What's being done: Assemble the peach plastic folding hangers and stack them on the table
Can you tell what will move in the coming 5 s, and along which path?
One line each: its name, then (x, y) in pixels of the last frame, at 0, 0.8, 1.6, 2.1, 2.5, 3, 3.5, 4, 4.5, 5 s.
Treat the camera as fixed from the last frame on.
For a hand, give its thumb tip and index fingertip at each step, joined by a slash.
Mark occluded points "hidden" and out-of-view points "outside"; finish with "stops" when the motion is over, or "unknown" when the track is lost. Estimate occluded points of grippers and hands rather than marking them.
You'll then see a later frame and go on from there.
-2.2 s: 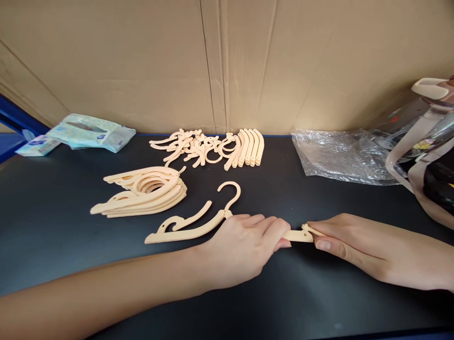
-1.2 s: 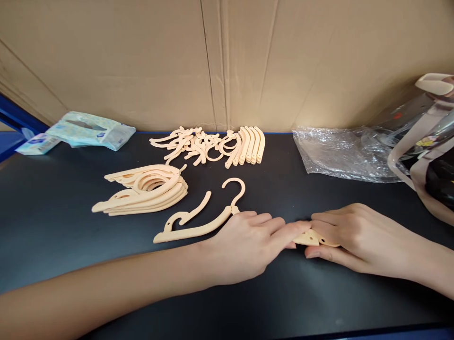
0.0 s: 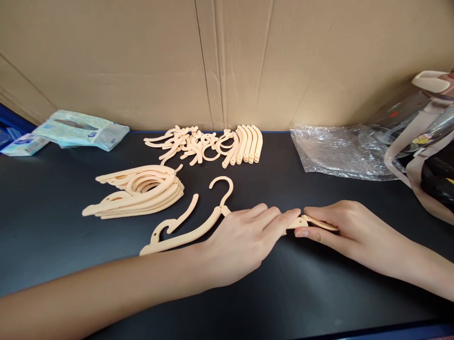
peach folding hanger: (223, 214) (222, 214) (225, 215) (227, 217) (234, 226) (244, 210) (255, 232) (255, 236) (242, 243) (121, 179)
peach hanger clip piece: (319, 223) (316, 222) (316, 231) (315, 215) (295, 208) hidden hidden hidden hidden hidden
left hand: (266, 227)/(297, 215) (266, 225)/(297, 211) (266, 230)/(300, 219) (274, 233)/(291, 225) (259, 255)/(284, 231) (185, 244)/(206, 225) (216, 233)/(246, 217) (235, 252)/(252, 220) (241, 268)/(248, 225) (117, 193)/(126, 153)
right hand: (296, 234)/(316, 241) (295, 231)/(306, 237) (298, 237)/(310, 240) (298, 231)/(303, 214) (307, 238)/(297, 228) (310, 209)/(276, 201) (275, 203)/(262, 195) (268, 215)/(259, 205) (272, 206)/(261, 196) (268, 204)/(263, 197)

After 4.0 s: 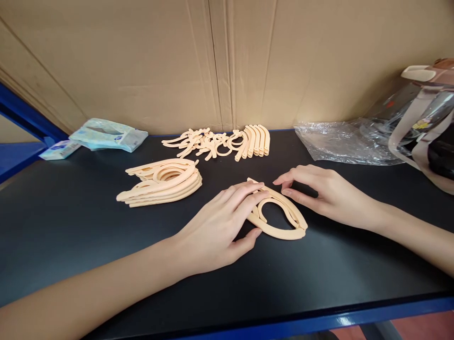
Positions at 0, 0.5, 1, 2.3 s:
peach folding hanger: (275, 212) (262, 220) (154, 163) (158, 169)
left hand: (257, 229)/(271, 197) (264, 244)/(267, 203) (155, 169)/(156, 143) (157, 185)/(162, 152)
right hand: (285, 193)/(275, 187) (289, 182)/(276, 177) (284, 182)/(277, 180) (285, 182)/(279, 182)

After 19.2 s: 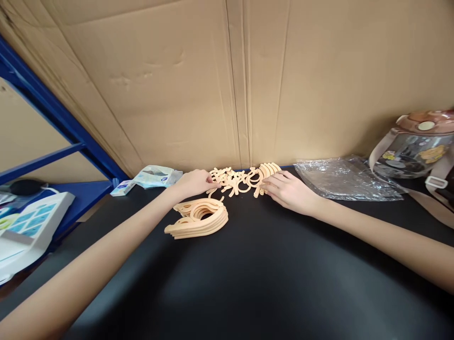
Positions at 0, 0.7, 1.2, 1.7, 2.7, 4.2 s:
peach hanger clip piece: (211, 179) (242, 196) (258, 245) (258, 245) (258, 245) (258, 237)
peach curved hanger arm: (275, 177) (276, 177) (295, 220) (279, 248) stops
peach hanger clip piece: hidden hidden hidden (210, 176) (251, 243) (251, 233)
peach curved hanger arm: hidden hidden (277, 172) (277, 175) (287, 241) (284, 246)
peach hanger hook: hidden hidden (245, 182) (245, 182) (245, 182) (285, 226)
left hand: (221, 184)/(209, 187) (239, 210)/(228, 222) (241, 210)/(229, 221) (212, 183)/(207, 184) (251, 253)/(249, 247) (249, 249)/(255, 237)
right hand: (269, 190)/(262, 187) (273, 183)/(264, 182) (314, 259)/(286, 248) (276, 187)/(268, 182) (304, 280)/(284, 263) (290, 233)/(291, 239)

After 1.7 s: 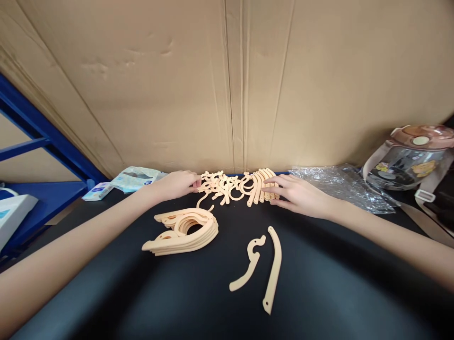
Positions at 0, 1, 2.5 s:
peach hanger clip piece: (201, 182) (243, 265) (243, 255)
peach curved hanger arm: (273, 186) (284, 269) (280, 272)
peach hanger hook: (238, 190) (238, 190) (280, 245)
left hand: (202, 190)/(197, 191) (243, 275)/(241, 267) (241, 273)/(248, 259)
right hand: (271, 199)/(263, 192) (303, 318)/(280, 292) (286, 256)/(288, 262)

